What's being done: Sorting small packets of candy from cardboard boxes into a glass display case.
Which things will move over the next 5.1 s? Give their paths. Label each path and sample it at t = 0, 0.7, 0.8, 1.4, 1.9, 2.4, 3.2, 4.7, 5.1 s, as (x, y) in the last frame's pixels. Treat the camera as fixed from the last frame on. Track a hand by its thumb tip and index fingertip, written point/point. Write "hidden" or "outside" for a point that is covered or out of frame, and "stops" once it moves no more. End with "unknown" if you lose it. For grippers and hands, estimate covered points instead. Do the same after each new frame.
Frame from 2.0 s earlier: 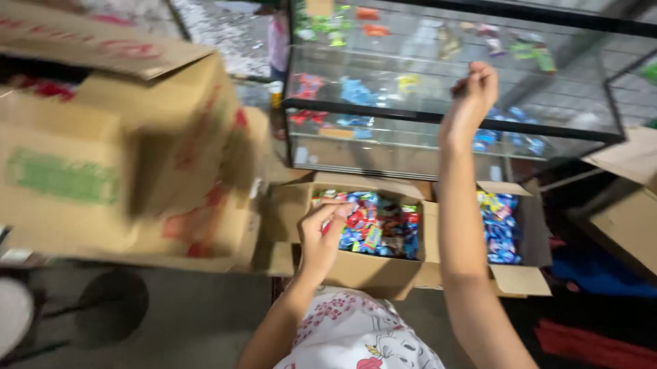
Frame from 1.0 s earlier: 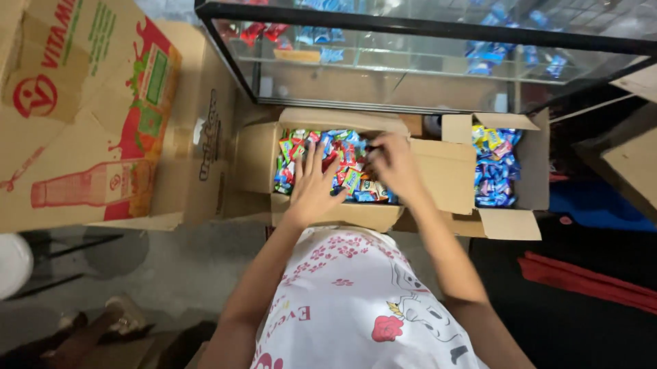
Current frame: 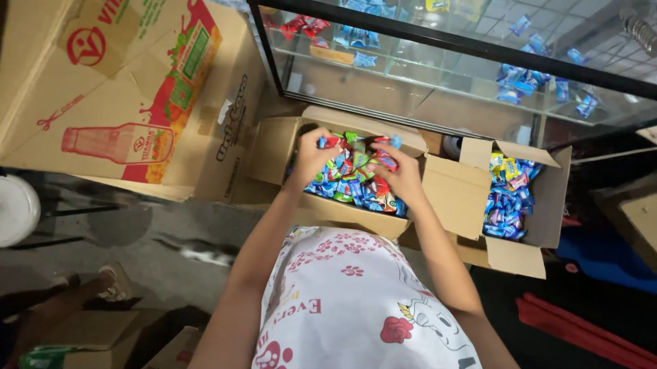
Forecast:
bunch of assorted candy packets: (328, 142) (343, 146) (344, 146) (343, 147) (371, 136) (381, 126) (374, 132) (362, 143) (365, 143)
bunch of mostly red candy packets: (384, 156) (386, 158) (385, 155) (401, 152) outside outside outside outside outside
left hand: (339, 149)/(334, 145) (347, 156)/(345, 139) (346, 154)/(346, 137) (344, 158)/(345, 143) (370, 139)/(376, 132) (384, 134)/(385, 128) (376, 138)/(379, 136) (363, 148)/(363, 143) (366, 149)/(368, 146)
right hand: (370, 169)/(374, 147) (375, 159)/(373, 157) (376, 154)/(373, 153) (398, 146)/(391, 140) outside outside outside outside outside

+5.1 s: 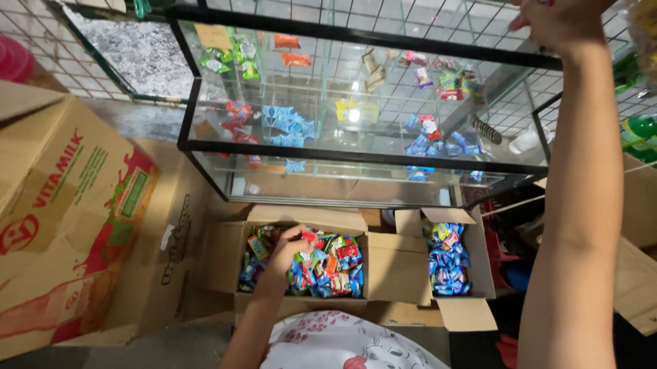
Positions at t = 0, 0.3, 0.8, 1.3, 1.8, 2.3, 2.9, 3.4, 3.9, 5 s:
bunch of assorted candy packets: (307, 241) (306, 235) (384, 192) (394, 154) (434, 93) (352, 135) (231, 236) (351, 211) (305, 208) (333, 214)
bunch of mostly red candy packets: (523, 39) (509, 39) (470, 76) (528, 9) (473, 67) (424, 120) (284, 194) (407, 190) (348, 186) (365, 202)
left hand: (308, 246)/(310, 243) (305, 242)/(307, 239) (390, 198)/(395, 190) (410, 156)/(412, 147) (457, 86)/(450, 78) (374, 128)/(371, 118) (236, 232)/(234, 226) (362, 199)/(364, 196) (313, 195)/(315, 189) (338, 212)/(341, 206)
right hand: (528, 1)/(519, 1) (492, 22)/(484, 26) (463, 87)/(451, 90) (511, 23)/(516, 22) (436, 120)/(440, 114) (423, 120)/(423, 124) (284, 181)/(277, 180) (413, 174)/(405, 177) (349, 174)/(348, 180) (366, 195)/(362, 201)

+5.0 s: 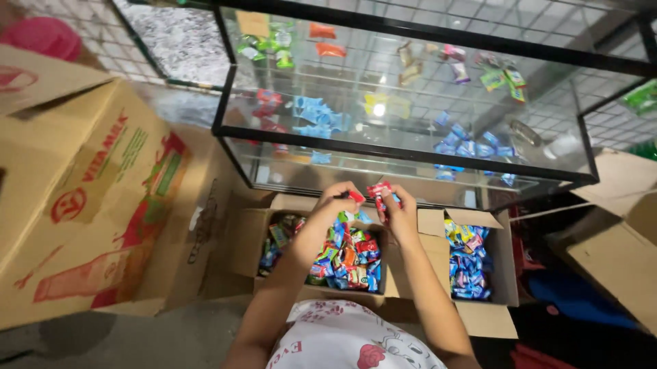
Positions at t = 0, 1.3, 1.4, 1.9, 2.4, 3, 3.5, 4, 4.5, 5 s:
bunch of assorted candy packets: (349, 209) (316, 241) (313, 243) (318, 243) (345, 132) (372, 87) (379, 107) (362, 88) stops
bunch of mostly red candy packets: (382, 199) (342, 234) (338, 238) (344, 235) (408, 126) (387, 87) (395, 103) (395, 111) stops
left hand: (355, 207)/(358, 202) (319, 235)/(320, 233) (317, 235)/(320, 233) (322, 238)/(324, 235) (360, 132)/(351, 125) (377, 90)/(378, 73) (384, 81)/(375, 80) (373, 62)/(369, 37) (317, 43)/(325, 28) (323, 60)/(297, 27)
right hand: (384, 192)/(379, 197) (343, 229)/(341, 234) (340, 233)/(339, 239) (347, 231)/(344, 237) (405, 121)/(403, 122) (382, 97)/(386, 84) (404, 77)/(396, 77) (455, 73)/(436, 71) (407, 106)/(408, 96) outside

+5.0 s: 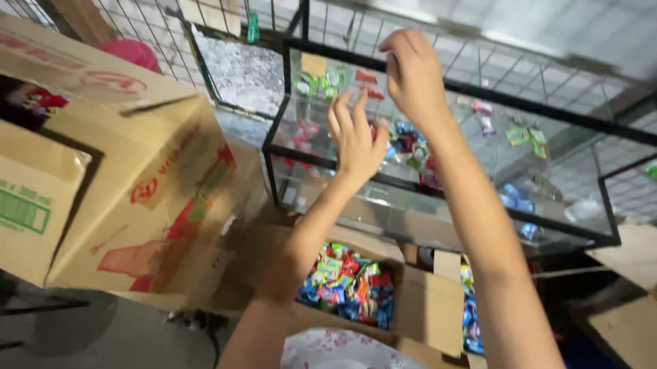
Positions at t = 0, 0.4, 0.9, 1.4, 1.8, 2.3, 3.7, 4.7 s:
bunch of assorted candy packets: (403, 139) (403, 139) (403, 139) (403, 139) (411, 153) (417, 155) (352, 100) (319, 141)
bunch of mostly red candy packets: (429, 172) (429, 172) (429, 172) (429, 172) (429, 172) (439, 170) (415, 47) hidden
orange candy packet: (366, 77) (370, 87) (373, 96) (435, 243) hidden hidden (426, 163) (426, 163)
orange candy packet: (372, 93) (373, 97) (375, 103) (418, 244) hidden hidden (431, 192) (431, 192)
left hand: (380, 123)/(365, 95) (382, 131)/(369, 106) (381, 135)/(376, 116) (385, 137)/(382, 123) (397, 148)/(395, 133) (422, 178)/(425, 143) (365, 97)/(358, 92) (324, 142)/(323, 133)
right hand: (386, 66)/(385, 51) (366, 112)/(357, 107) (375, 93)/(366, 98) (436, 239)/(434, 236) (445, 213)/(452, 201) (421, 181)/(454, 157) (397, 51)/(412, 32) (344, 156)/(347, 149)

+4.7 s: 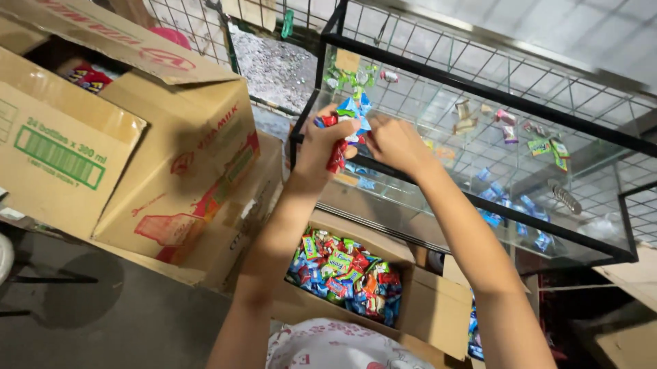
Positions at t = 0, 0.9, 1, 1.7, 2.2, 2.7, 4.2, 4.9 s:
bunch of assorted candy packets: (347, 123) (341, 128) (353, 129) (418, 202) (383, 243) (333, 223) (334, 230) (344, 243)
bunch of mostly red candy packets: hidden hidden (444, 15) (461, 215) (425, 252) (401, 196) (357, 236) (373, 243)
left hand: (355, 123)/(354, 114) (353, 122)/(352, 113) (366, 119)/(363, 112) (435, 203)/(436, 197) (395, 239)/(399, 233) (341, 218)/(347, 205) (328, 207)/(336, 204) (346, 220)/(357, 216)
right hand: (369, 140)/(372, 133) (420, 56)/(418, 41) (439, 27)/(452, 10) (442, 204)/(447, 186) (413, 237)/(410, 236) (391, 184)/(389, 186) (343, 228)/(344, 216) (364, 230)/(364, 225)

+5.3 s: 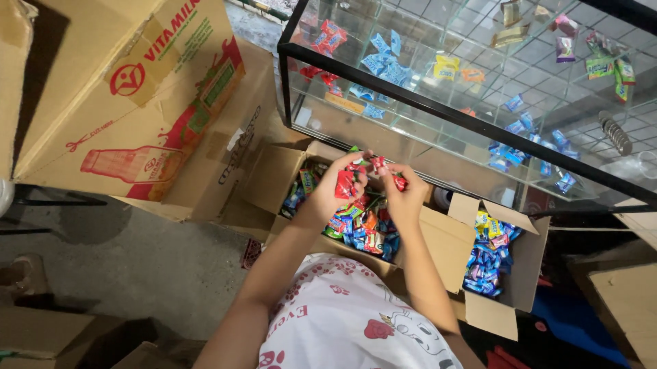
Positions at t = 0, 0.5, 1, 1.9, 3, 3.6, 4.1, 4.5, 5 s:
bunch of assorted candy packets: (350, 177) (357, 170) (360, 170) (315, 134) (331, 19) (359, 79) (284, 133) (300, 143) (351, 173)
bunch of mostly red candy packets: (390, 175) (367, 193) (386, 184) (423, 105) outside (406, 34) (339, 118) (339, 139) (386, 175)
left hand: (358, 153)/(368, 153) (353, 147)/(362, 149) (354, 142)/(363, 141) (329, 110)/(324, 108) outside (363, 11)/(387, 14) (277, 110)/(299, 112) (295, 120)/(309, 132) (357, 150)/(363, 167)
right hand: (379, 172)/(382, 169) (354, 190)/(358, 181) (365, 178)/(367, 180) (413, 104)/(418, 93) outside (370, 54)/(373, 49) (337, 117)/(337, 118) (316, 139)/(310, 129) (368, 174)/(368, 169)

